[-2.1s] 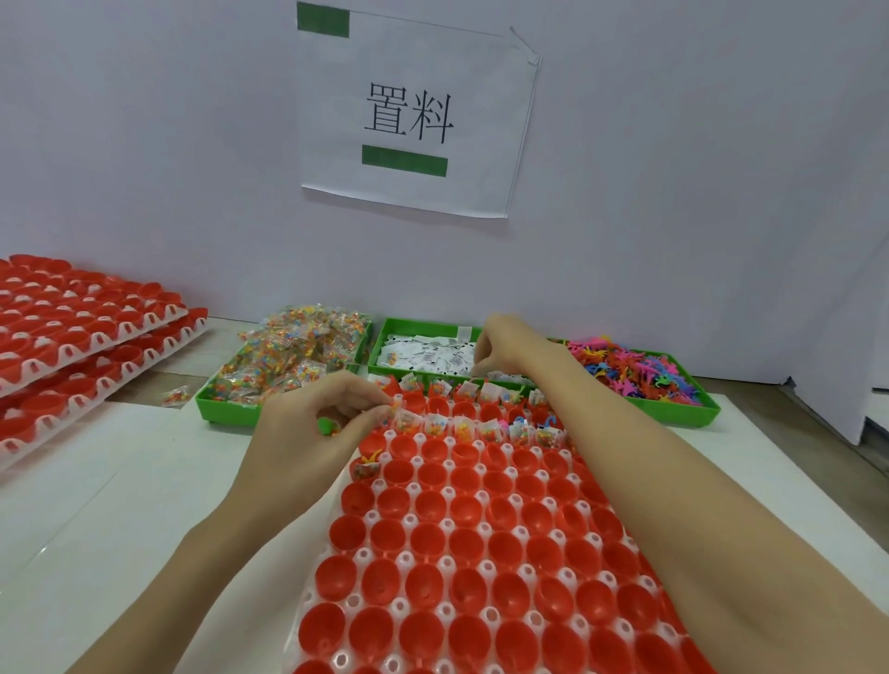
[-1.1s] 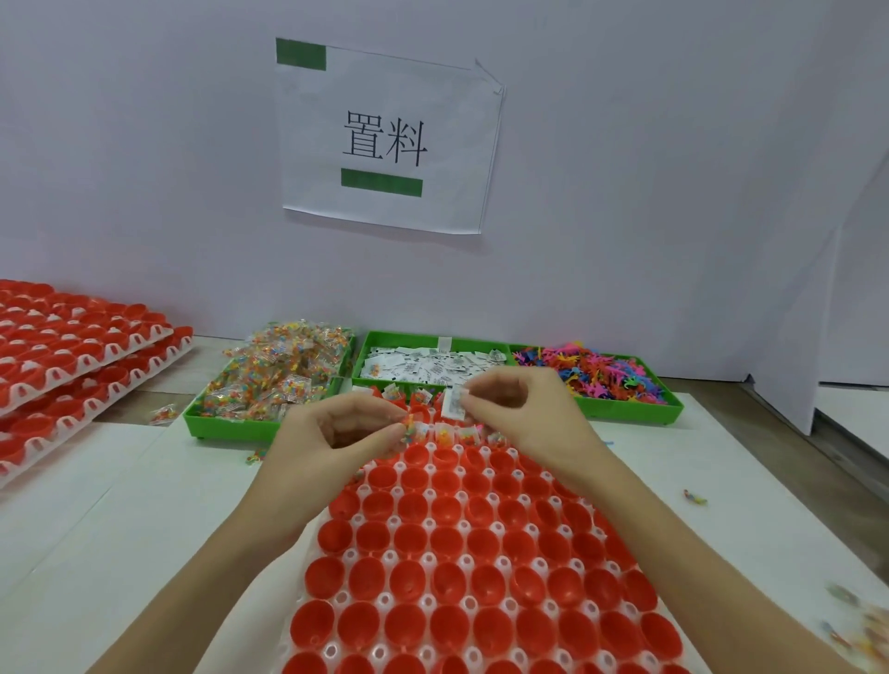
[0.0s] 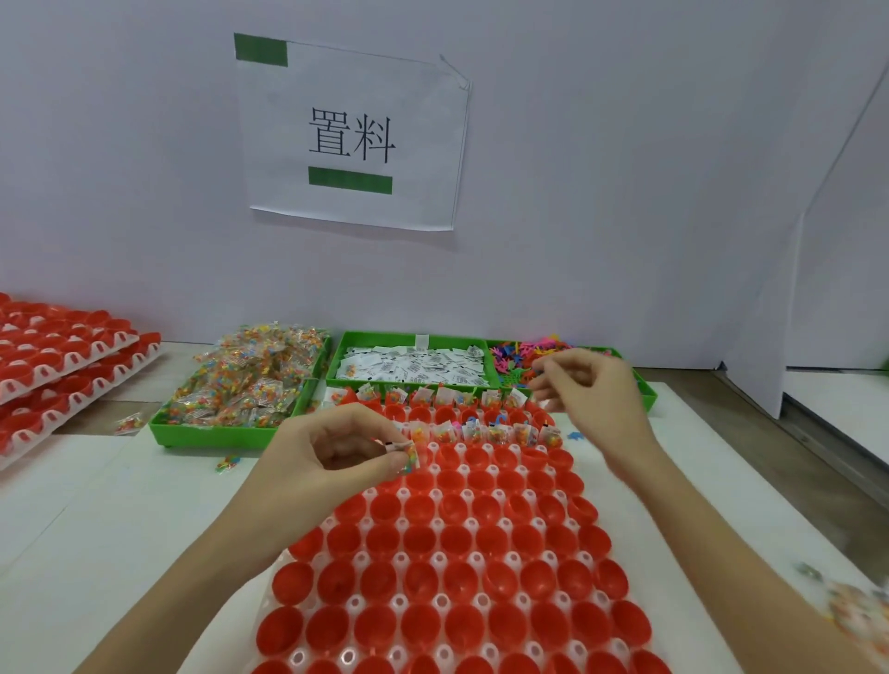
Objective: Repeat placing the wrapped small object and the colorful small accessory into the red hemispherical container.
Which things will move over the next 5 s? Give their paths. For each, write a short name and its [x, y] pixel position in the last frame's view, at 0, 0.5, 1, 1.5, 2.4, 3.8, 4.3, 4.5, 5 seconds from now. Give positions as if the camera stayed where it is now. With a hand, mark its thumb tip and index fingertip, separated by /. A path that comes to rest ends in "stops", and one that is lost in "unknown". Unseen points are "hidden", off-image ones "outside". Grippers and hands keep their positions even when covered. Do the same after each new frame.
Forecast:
clear packet of colorful beads: [408, 457] [400, 456] [395, 454] [390, 451] [356, 426] [352, 479] stops
small white paper slip: [399, 446] [391, 444] [385, 441] [381, 439] [351, 417] hidden hidden hidden hidden
small red-orange plastic toy: hidden hidden hidden hidden [391, 409] [353, 474] [355, 475] [359, 477] hidden
left hand: [408, 464]/[404, 446] [396, 460]/[393, 442] [392, 457]/[389, 440] [387, 454]/[384, 437] [360, 429]/[357, 412] [354, 473]/[351, 468] [359, 473]/[353, 464] [359, 473]/[359, 466] [325, 417]/[322, 429]
right hand: [549, 367]/[536, 369] [522, 365]/[533, 375] [536, 373]/[543, 377] [526, 371]/[534, 381] [404, 411]/[406, 417] [350, 474]/[360, 467] [356, 468]/[359, 466] [355, 471]/[359, 468] [498, 390]/[476, 413]

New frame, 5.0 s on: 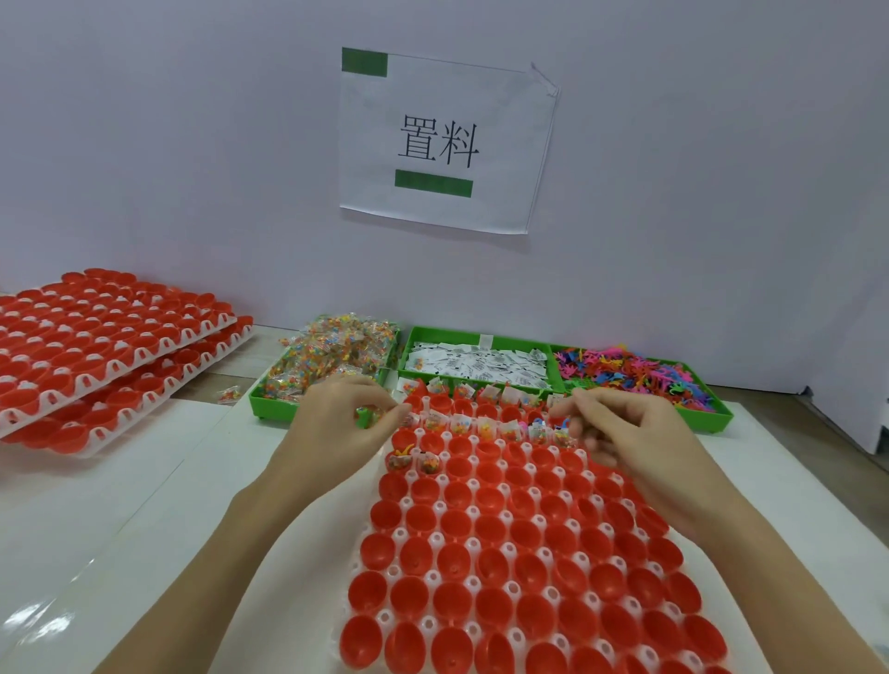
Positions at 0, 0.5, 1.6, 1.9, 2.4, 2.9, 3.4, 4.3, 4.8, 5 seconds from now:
clear packet of colorful beads: hidden hidden hidden [333, 386] [437, 405] [426, 407] [430, 409] [446, 417] [503, 467] [506, 464]
small white paper slip: hidden hidden hidden hidden hidden hidden hidden [545, 367] [506, 462] [507, 458]
left hand: [406, 404]/[402, 415] [340, 420]/[357, 400] [323, 411]/[342, 374] [334, 394]/[342, 377] [429, 411]/[439, 390] [420, 412]/[425, 402] [421, 413]/[425, 406] [440, 423]/[442, 412] [497, 464]/[502, 453] [500, 469]/[502, 457]
right hand: [576, 393]/[553, 414] [652, 396]/[616, 416] [655, 403]/[623, 420] [651, 404]/[618, 424] [589, 394]/[574, 392] [537, 378]/[551, 381] [527, 385]/[549, 377] [550, 373]/[537, 386] [508, 460]/[505, 475] [517, 455]/[516, 481]

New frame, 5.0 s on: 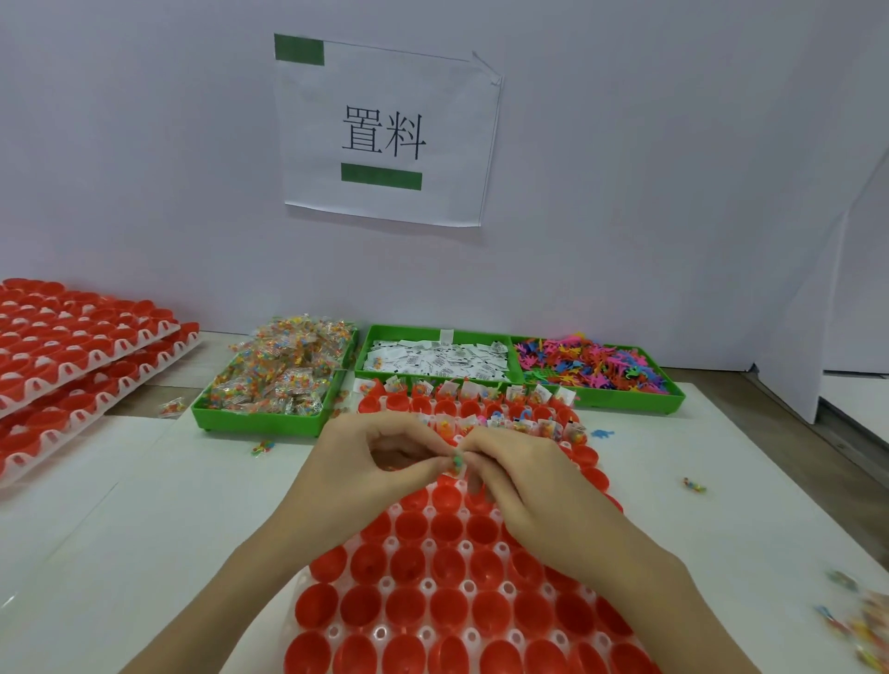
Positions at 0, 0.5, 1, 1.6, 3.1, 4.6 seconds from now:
clear packet of colorful beads: [457, 461] [445, 456] [436, 448] [425, 437] [427, 437] [412, 466]
small white paper slip: [458, 456] [445, 449] [437, 443] [424, 431] [427, 432] [412, 463]
left hand: [451, 467]/[453, 455] [443, 455]/[447, 443] [432, 450]/[439, 437] [417, 438]/[426, 424] [420, 439]/[418, 429] [415, 473]/[413, 463]
right hand: [469, 451]/[469, 479] [483, 438]/[470, 455] [599, 358]/[585, 362] [598, 369]/[609, 380] [437, 434]/[428, 431] [421, 459]/[417, 458]

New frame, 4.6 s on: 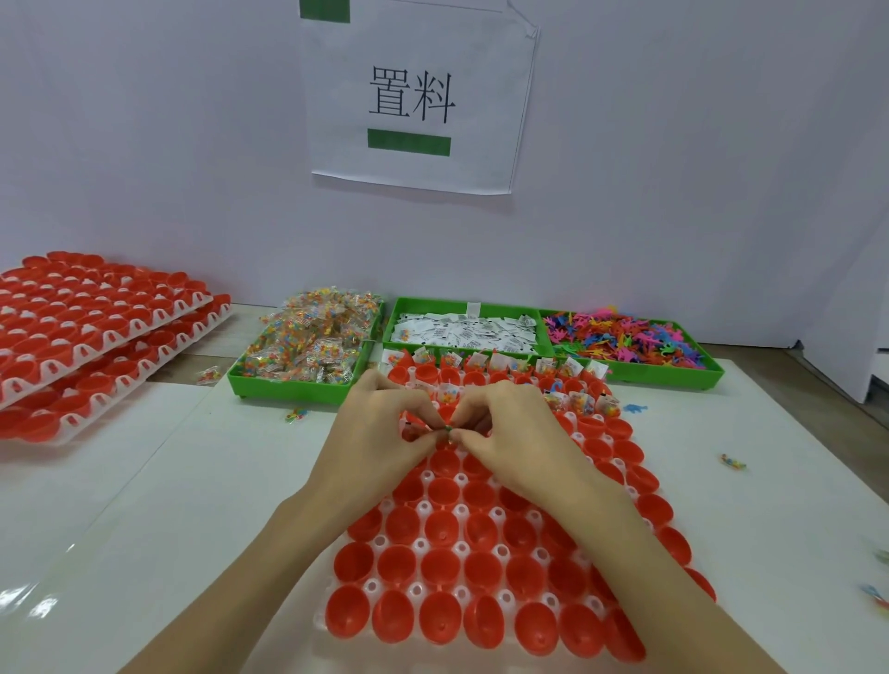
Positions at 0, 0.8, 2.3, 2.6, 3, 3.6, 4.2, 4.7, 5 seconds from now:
clear packet of colorful beads: hidden hidden hidden [412, 373] [415, 383] [415, 381] [468, 405] [484, 424] [478, 406]
small white paper slip: hidden hidden hidden hidden hidden [481, 323] [491, 408] [491, 426] [482, 417]
left hand: [446, 441]/[445, 430] [438, 443]/[452, 433] [352, 379]/[369, 362] [401, 378]/[408, 371] [405, 381]/[413, 374] [404, 377]/[408, 371] [464, 417]/[475, 386] [479, 425]/[486, 403] [475, 423]/[475, 408]
right hand: [452, 427]/[448, 426] [449, 434]/[453, 425] [611, 396]/[584, 364] [521, 330]/[505, 332] [468, 344]/[474, 342] [480, 320]/[486, 315] [496, 407]/[491, 408] [499, 425]/[481, 425] [534, 398]/[514, 393]

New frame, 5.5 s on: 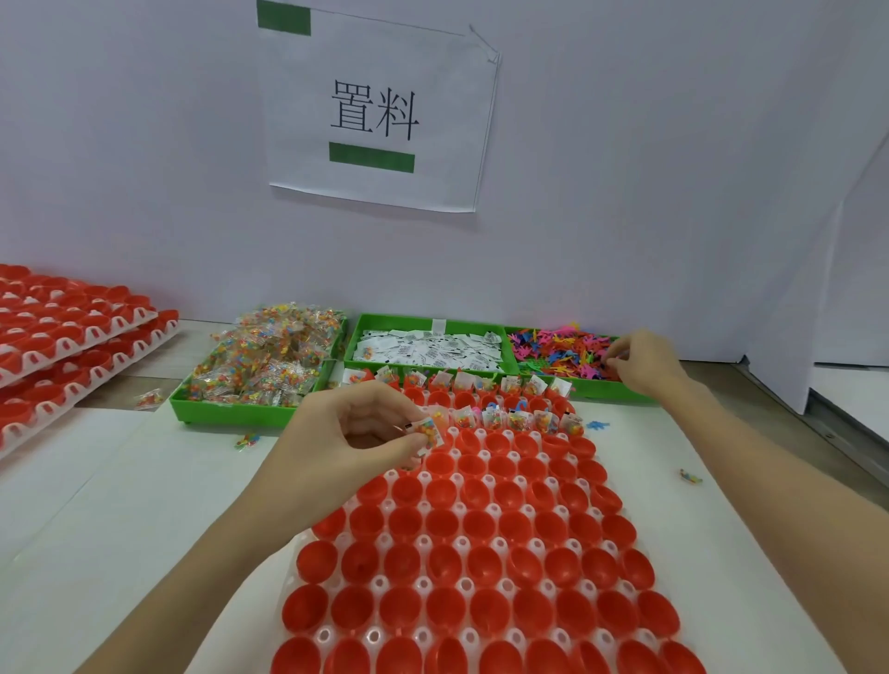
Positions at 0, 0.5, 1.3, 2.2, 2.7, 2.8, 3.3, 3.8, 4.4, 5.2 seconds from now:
clear packet of colorful beads: [425, 435] [428, 439] [440, 435] [448, 429] [446, 441] [442, 446] [445, 458] stops
small white paper slip: [431, 429] [432, 433] [443, 430] [449, 423] [450, 436] [445, 440] [446, 452] hidden hidden hidden
small red-orange plastic toy: hidden [601, 366] [494, 417] [452, 430] hidden hidden hidden hidden hidden hidden
left hand: [423, 444]/[419, 425] [425, 448]/[419, 428] [439, 444]/[442, 423] [440, 436]/[435, 419] [434, 448]/[437, 437] [428, 458]/[432, 443] [435, 465]/[435, 464] [410, 455]/[427, 461] [371, 412]/[395, 410] [273, 389]/[276, 385]
right hand: [609, 360]/[605, 362] [606, 375]/[608, 375] [505, 410]/[501, 398] [462, 441]/[451, 408] [458, 441]/[443, 426] [452, 447]/[440, 436] [449, 456]/[437, 449] [443, 453]/[432, 453] [443, 443]/[443, 443] [564, 402]/[538, 420]

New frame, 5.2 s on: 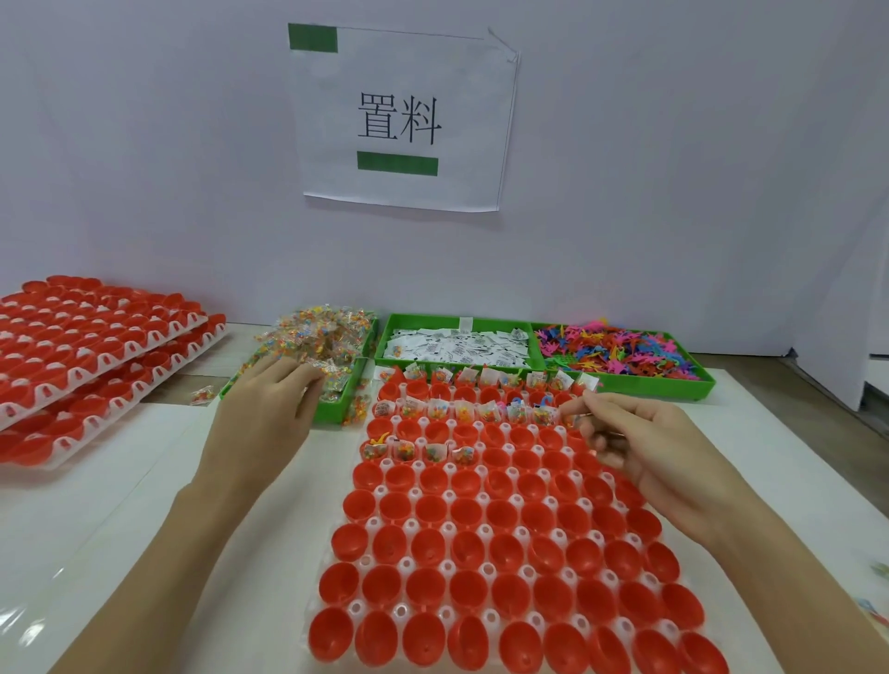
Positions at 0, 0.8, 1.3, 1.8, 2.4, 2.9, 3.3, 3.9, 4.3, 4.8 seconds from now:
clear packet of colorful beads: hidden hidden hidden [418, 409] [471, 420] [480, 434] [482, 438] [464, 439] [452, 428] [460, 434]
small white paper slip: hidden hidden hidden [513, 340] [485, 418] [477, 435] [482, 434] [463, 434] [451, 425] [457, 430]
left hand: [309, 385]/[312, 382] [411, 409]/[416, 407] [406, 407]/[406, 409] [413, 410]/[411, 409] [456, 424]/[451, 422] [471, 430]/[461, 439] [487, 442]/[490, 426] [472, 445]/[467, 434] [460, 435]/[454, 423] [466, 440]/[459, 433]
right hand: [586, 396]/[559, 414] [559, 352]/[523, 350] [502, 363]/[511, 364] [519, 335]/[517, 342] [490, 420]/[497, 419] [499, 423]/[484, 437] [494, 439]/[491, 444] [551, 379]/[539, 387] [609, 342]/[610, 342] [601, 346]/[610, 346]

